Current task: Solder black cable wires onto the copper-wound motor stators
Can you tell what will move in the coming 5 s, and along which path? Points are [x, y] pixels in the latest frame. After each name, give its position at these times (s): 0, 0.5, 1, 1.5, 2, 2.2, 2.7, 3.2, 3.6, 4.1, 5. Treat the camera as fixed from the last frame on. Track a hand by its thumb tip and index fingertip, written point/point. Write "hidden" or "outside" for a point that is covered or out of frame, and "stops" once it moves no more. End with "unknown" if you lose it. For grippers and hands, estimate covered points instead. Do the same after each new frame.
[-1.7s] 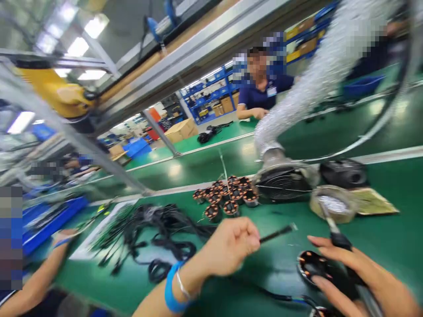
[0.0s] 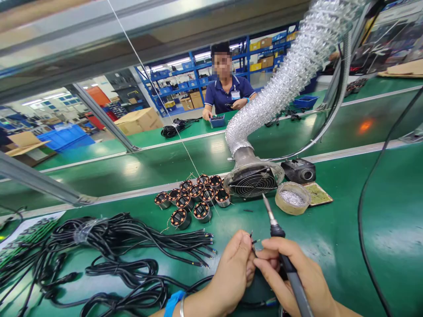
soldering iron: [286, 260] [290, 258] [283, 267] [289, 257] [286, 260] [301, 255] [328, 264] [323, 272] [317, 295] [322, 293] [292, 268]
copper-wound motor stator: [281, 269] [280, 267] [279, 265] [277, 263] [274, 262] [278, 262] [279, 261] [279, 261] [279, 261] [279, 261] hidden
black cable: [198, 284] [199, 284] [183, 287] [181, 284] [178, 281] [174, 279] [177, 280] [178, 278] [179, 278] stops
thin solder wire: [182, 141] [184, 145] [194, 143] [181, 147] [186, 152] [188, 153] [189, 159] [191, 161] [193, 162] [193, 162] [189, 159]
left hand: [251, 232]/[248, 250] [259, 242]/[263, 258] [267, 257]/[260, 272] [258, 257]/[251, 270] [260, 256]/[252, 264] [254, 251]/[251, 257] [256, 251]/[251, 260] [257, 251]/[252, 260] [256, 252]/[252, 261] [256, 252]/[252, 261] [263, 256]/[257, 270]
right hand: [264, 259]/[263, 246] [267, 254]/[264, 245] [269, 263]/[260, 259] [276, 254]/[267, 247] [268, 254]/[258, 251] [285, 249]/[271, 236] [308, 254]/[298, 251] [303, 265]/[292, 259] [312, 291]/[293, 278] [312, 284]/[292, 269] [274, 255]/[261, 254]

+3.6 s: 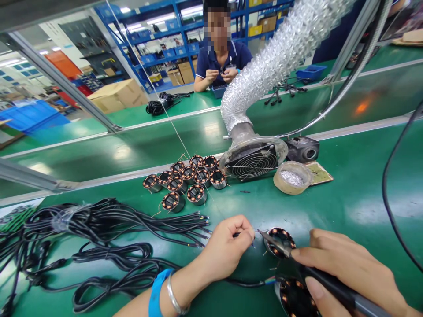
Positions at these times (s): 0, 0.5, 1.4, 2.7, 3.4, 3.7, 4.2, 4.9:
soldering iron: [324, 280] [330, 278] [295, 251] [308, 242] [345, 256] [340, 274] [348, 281] [305, 253]
black cable: [172, 264] [172, 264] [175, 265] [196, 272] [198, 272] [198, 272] [198, 271] [200, 269]
thin solder wire: [180, 137] [181, 138] [174, 133] [172, 132] [175, 135] [175, 136] [176, 138] [171, 136]
left hand: [254, 233]/[250, 242] [254, 233]/[250, 242] [261, 238]/[255, 251] [261, 230]/[253, 241] [263, 231]/[253, 244] [262, 232]/[253, 245] [261, 231]/[253, 245] [261, 233]/[256, 255]
right hand: [316, 274]/[299, 264] [316, 267]/[298, 255] [274, 237]/[261, 239] [286, 234]/[276, 224] [318, 252]/[305, 245] [319, 266]/[302, 262] [330, 271]/[310, 266] [279, 238]/[268, 235]

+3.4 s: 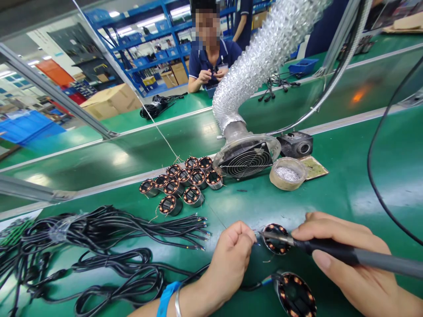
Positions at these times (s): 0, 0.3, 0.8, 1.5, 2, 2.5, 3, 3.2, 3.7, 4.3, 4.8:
soldering iron: [337, 251] [333, 269] [339, 276] [299, 250] [293, 261] [293, 254] [299, 243] [299, 243] [340, 255] [334, 270] [336, 283]
copper-wound motor stator: [276, 239] [276, 239] [276, 239] [270, 239] [268, 239] [266, 239] [267, 229] [268, 227] [272, 230] stops
left hand: [258, 229]/[250, 243] [258, 231]/[250, 244] [257, 229]/[250, 244] [256, 232]/[253, 254] [257, 232]/[253, 252] [264, 230]/[249, 245] [259, 223]/[249, 242] [258, 225]/[251, 244] [255, 227]/[251, 245] [254, 228]/[255, 246] [255, 229]/[255, 247]
right hand: [312, 247]/[298, 241] [313, 262]/[296, 260] [322, 266]/[303, 263] [274, 236]/[262, 234] [277, 249]/[258, 247] [275, 246]/[261, 241] [273, 228]/[265, 226] [276, 234]/[264, 229] [320, 253]/[307, 247] [317, 266]/[302, 262] [326, 277]/[306, 271]

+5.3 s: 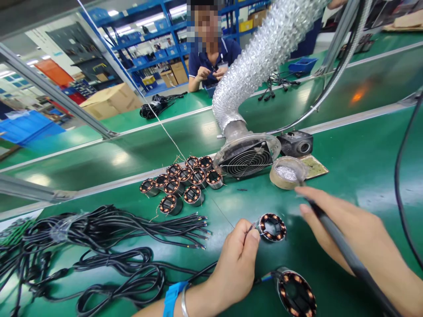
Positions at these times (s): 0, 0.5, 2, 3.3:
soldering iron: [334, 233] [293, 240] [289, 241] [288, 239]
copper-wound motor stator: [272, 228] [267, 226] [272, 233] [270, 237]
black cable: [203, 270] [201, 272] [241, 233] [199, 276]
thin solder wire: [170, 137] [167, 133] [172, 130] [135, 143]
left hand: [255, 228]/[255, 245] [256, 225]/[256, 240] [260, 231]/[256, 235] [259, 247]/[268, 233]
right hand: [305, 207]/[298, 189] [272, 231]/[268, 233] [271, 232]/[260, 228] [270, 226]/[261, 226]

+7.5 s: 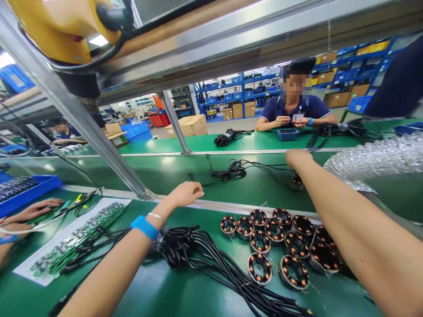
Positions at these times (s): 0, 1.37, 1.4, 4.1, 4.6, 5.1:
copper-wound motor stator: [296, 181] [229, 278] stops
black cable: [231, 174] [161, 208] stops
bundle of black cables: [175, 247] outside outside hidden hidden hidden
clear plastic wrap: [159, 244] outside outside [204, 267] [212, 254] hidden

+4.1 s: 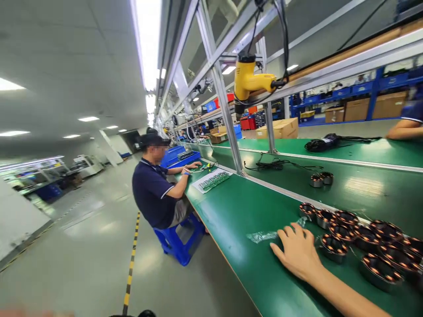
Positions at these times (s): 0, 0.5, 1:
clear plastic wrap: [271, 235] [282, 229] hidden
right hand: [273, 239]/[278, 235] [289, 239]/[282, 240] [283, 241]/[287, 249]

